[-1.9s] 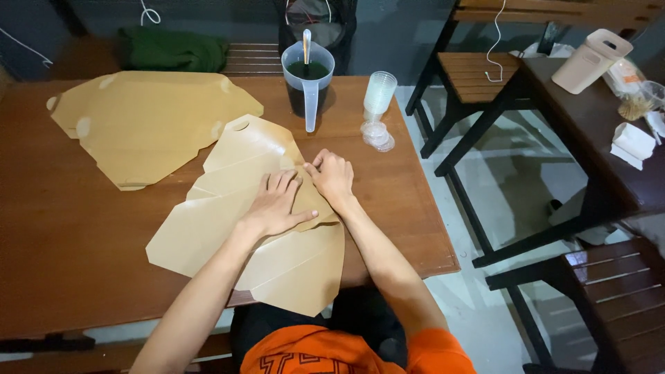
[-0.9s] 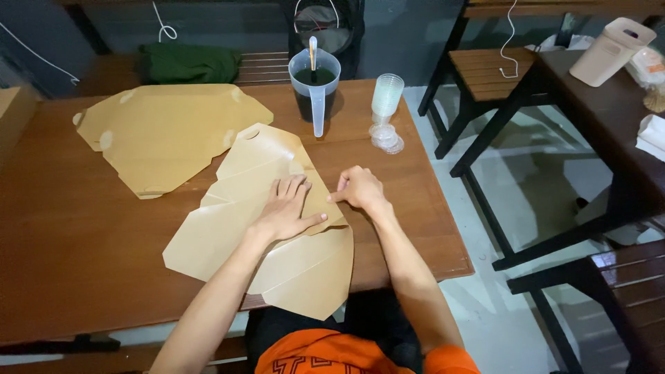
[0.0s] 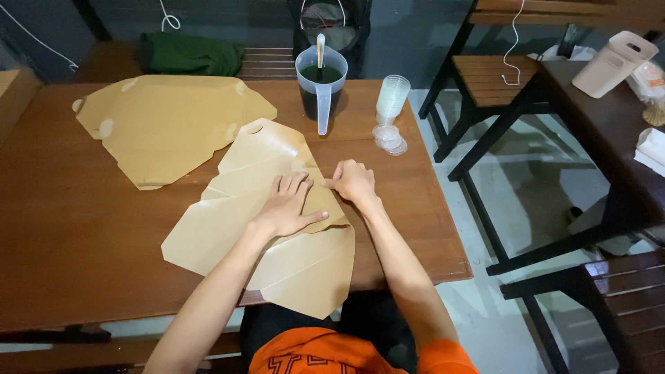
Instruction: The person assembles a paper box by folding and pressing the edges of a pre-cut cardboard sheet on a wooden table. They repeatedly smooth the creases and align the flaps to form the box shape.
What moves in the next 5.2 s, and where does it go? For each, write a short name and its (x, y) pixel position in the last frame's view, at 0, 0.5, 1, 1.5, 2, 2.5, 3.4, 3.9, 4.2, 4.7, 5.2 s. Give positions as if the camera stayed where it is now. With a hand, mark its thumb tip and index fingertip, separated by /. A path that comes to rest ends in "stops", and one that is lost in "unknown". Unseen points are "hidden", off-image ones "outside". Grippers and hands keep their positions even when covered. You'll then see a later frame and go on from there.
right hand: (322, 185)/(334, 184) (340, 218)/(349, 206) (321, 188)/(336, 186) (319, 176)/(332, 178) (342, 215)/(354, 206) (324, 189)/(341, 189) (328, 195)/(345, 192) (349, 196)/(345, 203) (347, 196)/(341, 198) (333, 195)/(338, 193) (335, 211)/(342, 200)

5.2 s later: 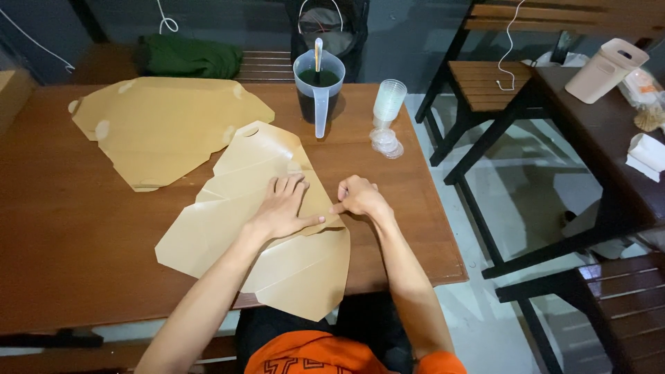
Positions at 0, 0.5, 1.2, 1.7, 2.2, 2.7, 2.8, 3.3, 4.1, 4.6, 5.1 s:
right hand: (332, 214)/(339, 203) (313, 180)/(323, 182) (322, 196)/(335, 195) (335, 203)/(339, 198) (313, 174)/(324, 177) (314, 181)/(325, 181) (317, 188)/(329, 188) (334, 222)/(346, 217) (314, 174)/(326, 177) (322, 193)/(335, 193) (336, 219)/(350, 218)

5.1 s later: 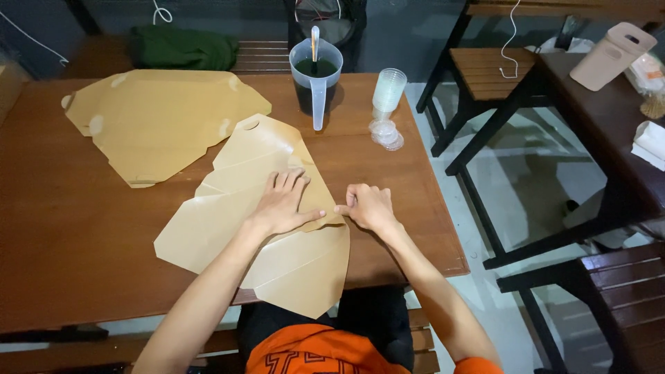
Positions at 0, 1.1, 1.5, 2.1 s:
right hand: (336, 211)/(350, 210) (316, 169)/(327, 170) (324, 186)/(336, 186) (343, 216)/(352, 213)

